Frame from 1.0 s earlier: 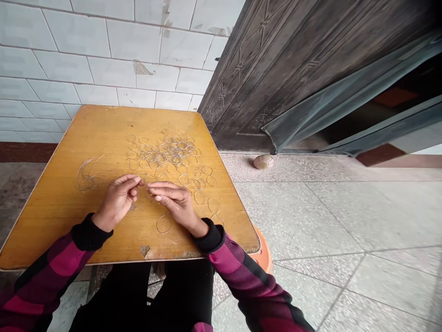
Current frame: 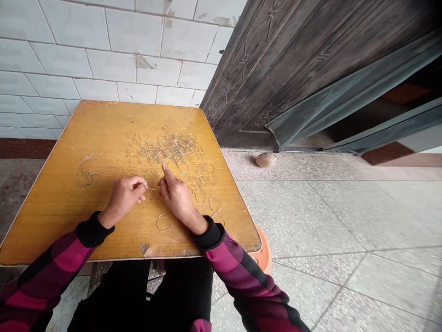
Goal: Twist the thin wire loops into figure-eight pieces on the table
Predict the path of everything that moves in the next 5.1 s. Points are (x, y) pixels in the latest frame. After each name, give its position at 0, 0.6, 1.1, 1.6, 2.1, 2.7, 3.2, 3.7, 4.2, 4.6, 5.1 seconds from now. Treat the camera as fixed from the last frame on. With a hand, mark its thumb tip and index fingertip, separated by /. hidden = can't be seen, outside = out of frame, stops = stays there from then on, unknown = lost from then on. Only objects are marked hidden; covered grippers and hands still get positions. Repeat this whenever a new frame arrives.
left hand: (145, 186)/(148, 189) (145, 181)/(150, 179) (142, 182)/(149, 181) (140, 183)/(147, 183) (141, 185)/(143, 192) (144, 187)/(146, 195) (152, 191)/(152, 192) (151, 192)/(154, 195) (150, 193)/(150, 198) (152, 196)/(151, 202) (153, 197)/(150, 202)
right hand: (163, 182)/(159, 161) (160, 182)/(157, 166) (158, 184)/(152, 175) (157, 188)/(147, 184) (153, 189)/(148, 189) (155, 187)/(153, 189) (155, 182)/(154, 187) (156, 187)/(156, 191) (160, 182)/(159, 187) (158, 185)/(159, 192) (157, 185)/(156, 184)

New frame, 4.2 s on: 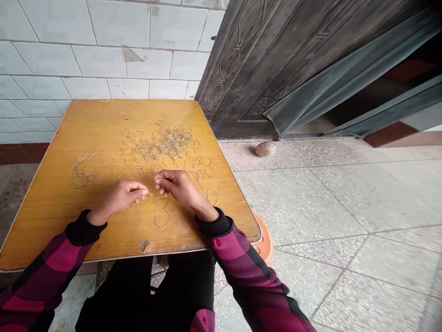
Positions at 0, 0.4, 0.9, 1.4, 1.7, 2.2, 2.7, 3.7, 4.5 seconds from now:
thin silver wire piece: (154, 191) (154, 191) (151, 189) (138, 185) (139, 185) (139, 184) (138, 180) (149, 190) (136, 181)
left hand: (146, 191)/(146, 196) (148, 194)/(147, 199) (149, 195)/(146, 200) (136, 176)/(135, 178) (138, 177)/(138, 182) (140, 178)/(140, 183) (138, 180)/(139, 183) (152, 195)/(150, 201) (138, 179)/(136, 184)
right hand: (155, 180)/(155, 184) (153, 182)/(154, 190) (151, 183)/(151, 182) (142, 187)/(141, 192) (143, 184)/(144, 191) (142, 183)/(145, 191) (139, 188)/(141, 194) (149, 178)/(147, 185) (132, 194)/(133, 201)

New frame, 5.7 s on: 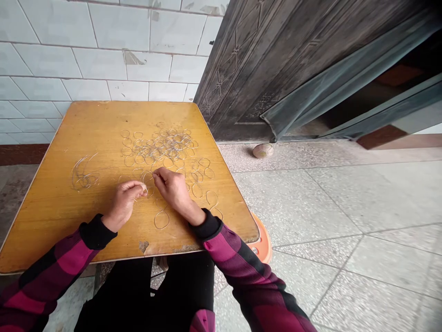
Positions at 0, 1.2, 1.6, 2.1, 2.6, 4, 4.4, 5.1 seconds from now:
thin silver wire piece: (148, 184) (152, 187) (151, 188) (150, 188) (149, 191) (137, 179) (137, 182) (137, 183)
left hand: (145, 188)/(145, 190) (150, 191)/(151, 195) (151, 192)/(151, 195) (151, 193)/(147, 200) (150, 194)/(148, 201) (137, 180)/(134, 182) stops
right hand: (156, 175)/(153, 180) (160, 175)/(151, 176) (159, 176)/(150, 180) (155, 178)/(148, 179) (148, 197)/(142, 183) (141, 192)/(140, 185) (136, 199)/(138, 189) (137, 199)/(137, 191)

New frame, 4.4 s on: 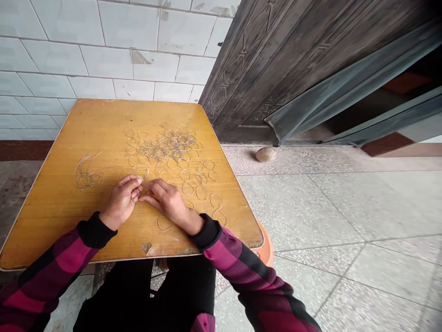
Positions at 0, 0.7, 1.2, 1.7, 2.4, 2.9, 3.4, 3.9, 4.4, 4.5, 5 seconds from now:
thin silver wire piece: (142, 183) (142, 183) (144, 182) (153, 191) (155, 188) (155, 187) (153, 187) (154, 188) (154, 192) stops
left hand: (143, 181)/(139, 183) (143, 182)/(138, 185) (144, 182)/(140, 186) (154, 192)/(150, 200) (156, 190)/(154, 197) (153, 192)/(153, 190) (149, 189)/(153, 189) (147, 187)/(150, 183) (146, 190)/(151, 188) stops
right hand: (141, 199)/(142, 189) (142, 200)/(142, 191) (147, 195)/(147, 182) (159, 181)/(148, 177) (161, 176)/(154, 173) (161, 176)/(157, 172) (159, 178)/(154, 169) (159, 179)/(153, 171) (158, 181)/(151, 176) stops

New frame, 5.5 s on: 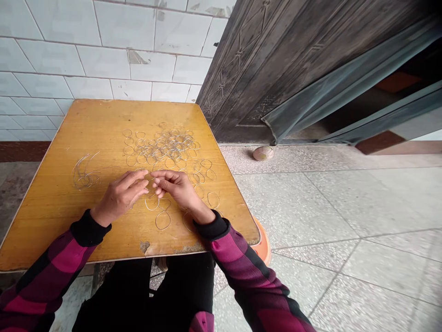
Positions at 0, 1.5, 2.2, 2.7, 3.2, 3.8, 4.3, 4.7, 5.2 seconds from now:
thin silver wire piece: (151, 192) (150, 188) (150, 190) (144, 195) (113, 158) (112, 147) stops
left hand: (145, 190)/(151, 185) (145, 188)/(151, 183) (143, 187)/(148, 178) (140, 199)/(137, 207) (114, 160)/(110, 166) (112, 150)/(108, 153) (118, 150)/(124, 139) unknown
right hand: (154, 180)/(149, 176) (155, 177)/(152, 174) (155, 177)/(152, 174) (152, 182)/(149, 177) (159, 176)/(157, 172) stops

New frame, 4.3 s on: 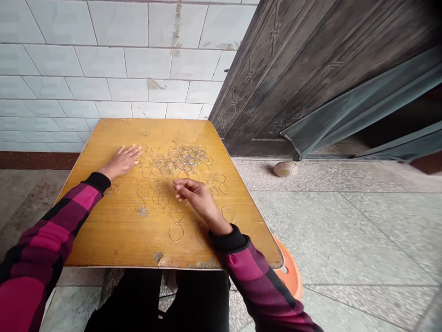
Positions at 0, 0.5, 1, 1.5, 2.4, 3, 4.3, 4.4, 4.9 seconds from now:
thin silver wire piece: hidden hidden hidden hidden (114, 175) (116, 160) (146, 199) (154, 198) (163, 196)
right hand: (175, 187)/(173, 184) (172, 190)/(170, 187) (175, 188)/(172, 186) (176, 187)/(174, 185) (174, 188)/(172, 186) (174, 188)/(171, 186) (165, 196)/(161, 194) (165, 197)/(161, 197) (171, 191)/(170, 192)

